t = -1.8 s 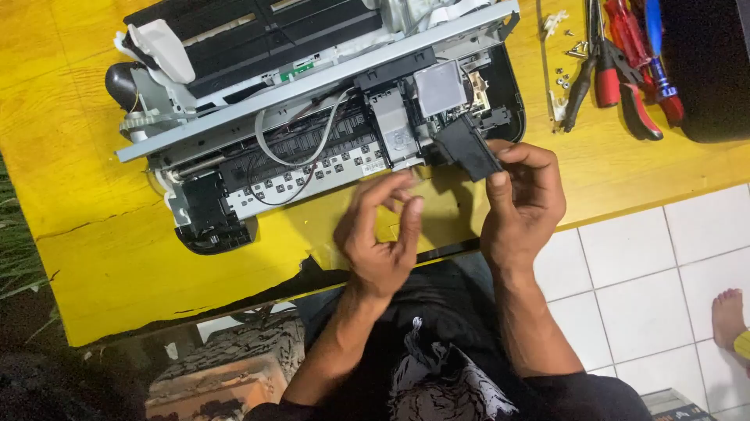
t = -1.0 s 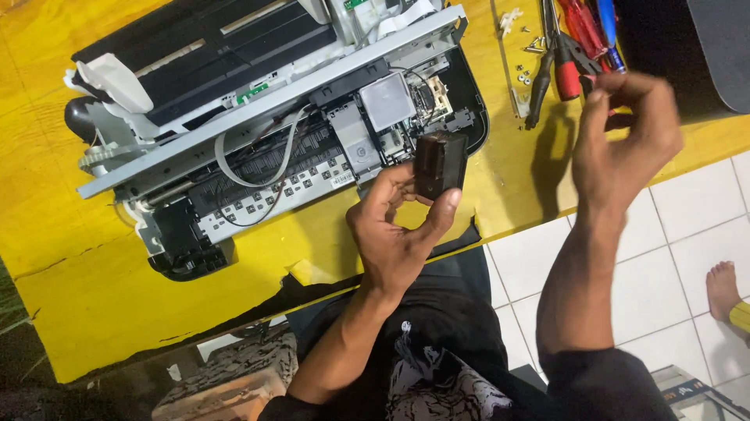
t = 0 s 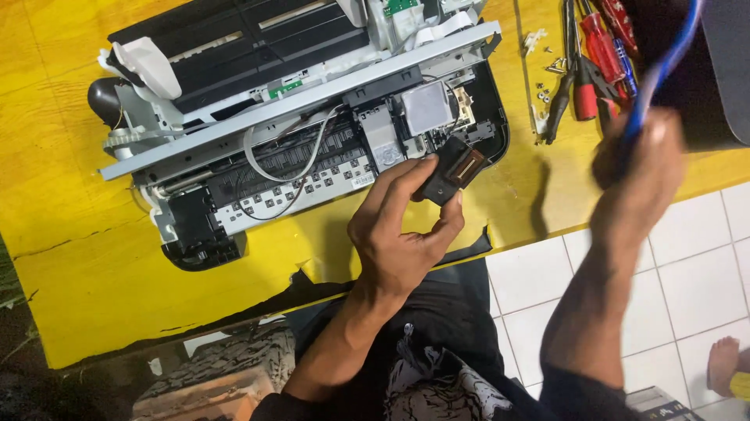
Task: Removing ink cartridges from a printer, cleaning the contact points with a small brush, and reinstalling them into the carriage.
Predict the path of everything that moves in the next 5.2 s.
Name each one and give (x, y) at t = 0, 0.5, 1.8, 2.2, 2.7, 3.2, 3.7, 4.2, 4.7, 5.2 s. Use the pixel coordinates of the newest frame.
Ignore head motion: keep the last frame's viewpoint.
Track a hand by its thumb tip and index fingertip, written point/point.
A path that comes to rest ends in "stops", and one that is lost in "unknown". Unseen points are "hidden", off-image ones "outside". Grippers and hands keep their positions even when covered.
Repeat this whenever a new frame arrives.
black ink cartridge: (452, 171) (426, 170) (407, 173) (401, 175) (398, 180) (390, 177) (381, 178) (378, 182) (394, 183) (389, 183)
blue toothbrush: (666, 64) (468, 202) (484, 206) (457, 209) (457, 217) (447, 205) (479, 186) (447, 207) (468, 209) (456, 199)
left hand: (450, 193)/(431, 164) (434, 201)/(418, 177) (410, 198)/(386, 173) (408, 201)/(382, 176) (400, 211)/(379, 178) (397, 209)/(371, 176) (384, 213)/(363, 182) (382, 210)/(348, 171) (390, 203)/(349, 176) (384, 203)/(353, 170)
right hand: (661, 124)/(619, 139) (501, 222)/(494, 195) (504, 225)/(497, 204) (477, 218)/(478, 201) (480, 224)/(473, 212) (472, 208)/(466, 195) (500, 199)/(499, 183) (470, 213)/(467, 199) (491, 221)/(492, 214) (472, 207)/(473, 182)

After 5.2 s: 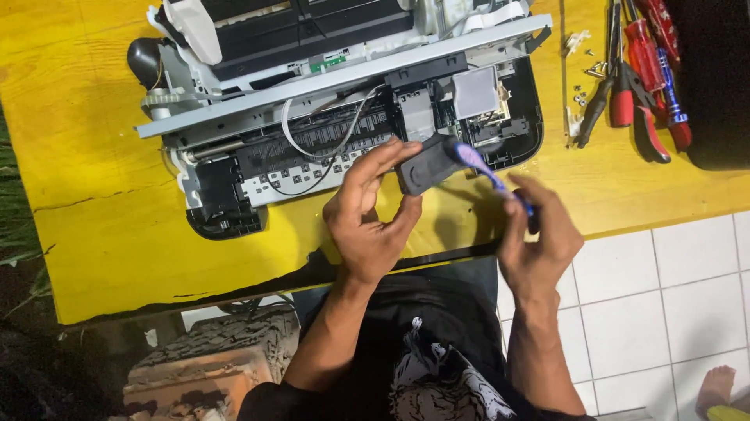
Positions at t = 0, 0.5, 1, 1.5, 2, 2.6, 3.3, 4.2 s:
black ink cartridge: (431, 165) (445, 144) (437, 157) (438, 152) (420, 152) (380, 145) (347, 118) (341, 88)
blue toothbrush: (498, 186) (487, 175) (542, 136) (505, 153) (499, 145) (441, 146) (430, 120) (451, 82)
left hand: (422, 185)/(398, 147) (447, 165)/(420, 125) (421, 168)/(419, 141) (427, 176)/(423, 132) (404, 177)/(397, 127) (372, 171)/(356, 124) (350, 138)/(324, 101) (336, 119)/(297, 53)
right hand: (510, 197)/(511, 174) (515, 168)/(498, 154) (562, 144)/(553, 136) (525, 150)/(503, 143) (504, 127)/(483, 119) (433, 127)/(436, 138) (436, 96)/(439, 118) (465, 65)/(467, 94)

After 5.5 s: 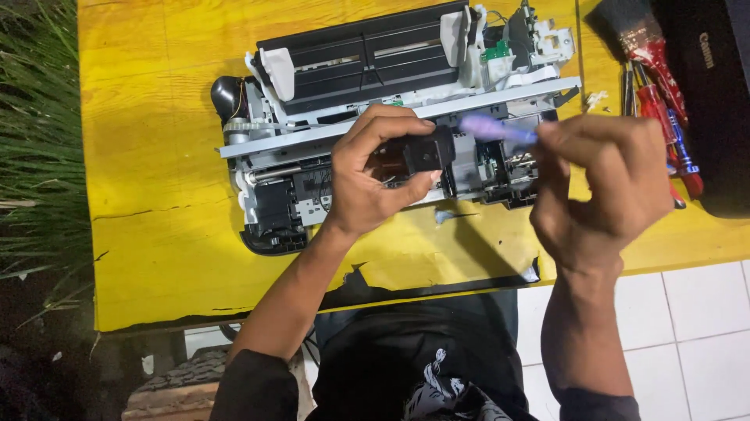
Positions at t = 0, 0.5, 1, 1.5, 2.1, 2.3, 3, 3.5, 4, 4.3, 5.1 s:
black ink cartridge: (422, 153) (419, 160) (406, 157) (426, 151) (430, 155) (432, 161) (435, 173) (443, 172) (437, 178) (445, 179) (544, 185)
blue toothbrush: (533, 137) (512, 138) (461, 168) (516, 128) (508, 142) (564, 133) (646, 116) (647, 118) (659, 123) (673, 128) (665, 137)
left hand: (437, 171)/(425, 131) (445, 175)/(429, 137) (436, 181)/(422, 146) (430, 162)/(417, 129) (437, 163)/(421, 134) (451, 173)/(435, 139) (459, 183)/(443, 145) (467, 182)/(454, 147) (464, 189)/(449, 154) (470, 190)/(456, 156) (533, 194)/(530, 166)
right hand: (540, 126)/(548, 133) (512, 127)/(523, 144) (474, 155)/(464, 158) (535, 121)/(530, 140) (508, 137)/(520, 150) (568, 135)/(569, 131) (647, 132)/(653, 123) (645, 144)/(651, 131) (657, 148)/(665, 138) (676, 137)/(682, 123) (550, 219)/(594, 159)

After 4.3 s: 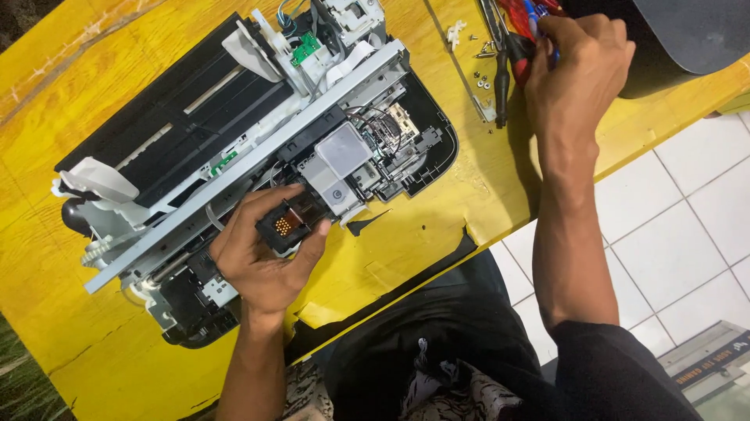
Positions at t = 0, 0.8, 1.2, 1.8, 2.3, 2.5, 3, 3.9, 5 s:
black ink cartridge: (292, 222) (398, 179) (427, 181) (493, 85) (459, 71) (452, 76) stops
blue toothbrush: (539, 28) (531, 43) stops
left hand: (326, 219)/(293, 192) (397, 189)/(371, 169) (411, 192)/(398, 169) (453, 134)/(468, 59) (455, 124)/(446, 62) (441, 119)/(444, 71) (445, 143)/(451, 93) (347, 215)/(331, 196) (331, 202)/(311, 186)
right hand: (549, 36)/(546, 18) (414, 216)/(423, 138) (450, 185)/(442, 154) (488, 93)/(513, 75) (460, 78)/(483, 82) (462, 93)/(476, 80) (481, 114)/(492, 78) (343, 218)/(330, 198) (362, 200)/(357, 188)

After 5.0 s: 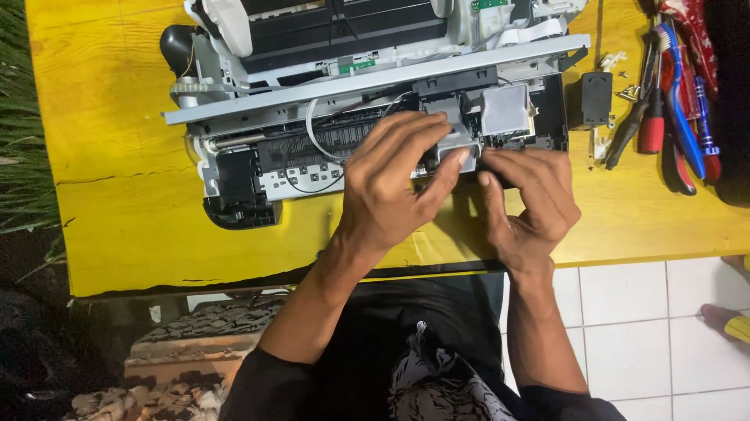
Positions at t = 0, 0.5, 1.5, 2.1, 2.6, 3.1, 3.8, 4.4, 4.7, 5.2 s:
ink cartridge with 811 label: hidden hidden (446, 169) (442, 186) (443, 184) (442, 183) (447, 190) (437, 189) (442, 185) (446, 175)
left hand: (463, 152)/(450, 128) (460, 119)/(446, 105) (397, 199)/(401, 169) (435, 202)/(423, 136) (429, 200)/(422, 142) (426, 211)/(421, 148) (430, 214)/(429, 150) (432, 213)/(429, 146) (431, 211)/(427, 147) (438, 195)/(429, 138)
right hand: (481, 167)/(481, 153) (460, 176)/(463, 162) (448, 181)/(444, 179) (458, 228)/(474, 203) (449, 197)/(461, 151) (465, 201)/(483, 129) (457, 212)/(462, 141) (443, 206)/(439, 146) (454, 209)/(449, 146) (465, 203)/(465, 146)

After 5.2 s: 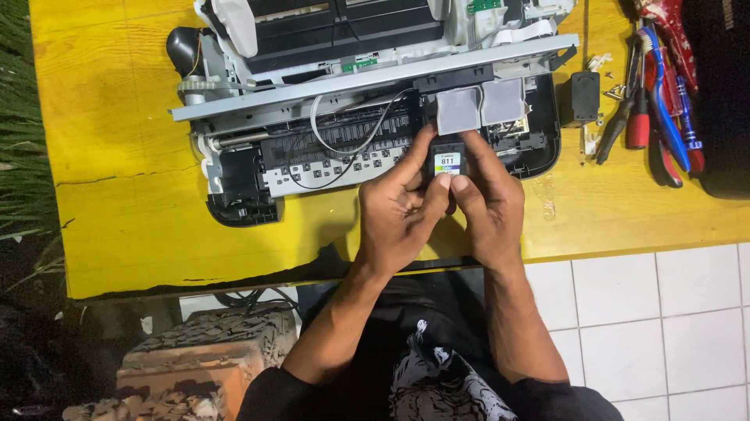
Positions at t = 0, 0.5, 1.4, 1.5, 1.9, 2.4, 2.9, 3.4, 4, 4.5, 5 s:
ink cartridge with 811 label: (448, 166) (443, 181) (430, 178) (432, 177) (435, 179) (426, 177) (420, 153) (438, 165) (448, 179) (460, 180) (474, 179)
left hand: (441, 184)/(432, 129) (434, 203)/(431, 138) (419, 182)/(420, 142) (420, 184)/(419, 142) (423, 197)/(419, 138) (416, 204)/(411, 138) (423, 185)/(393, 131) (409, 202)/(422, 148) (360, 193)/(397, 148) (437, 186)/(451, 135) (466, 183)/(463, 133)
right hand: (466, 194)/(465, 140) (458, 201)/(458, 132) (441, 194)/(441, 140) (439, 187)/(440, 137) (446, 195)/(449, 137) (434, 189)/(436, 138) (447, 186)/(450, 155) (436, 211)/(450, 169) (454, 203)/(442, 184) (473, 199)/(444, 192) (478, 199)/(453, 188)

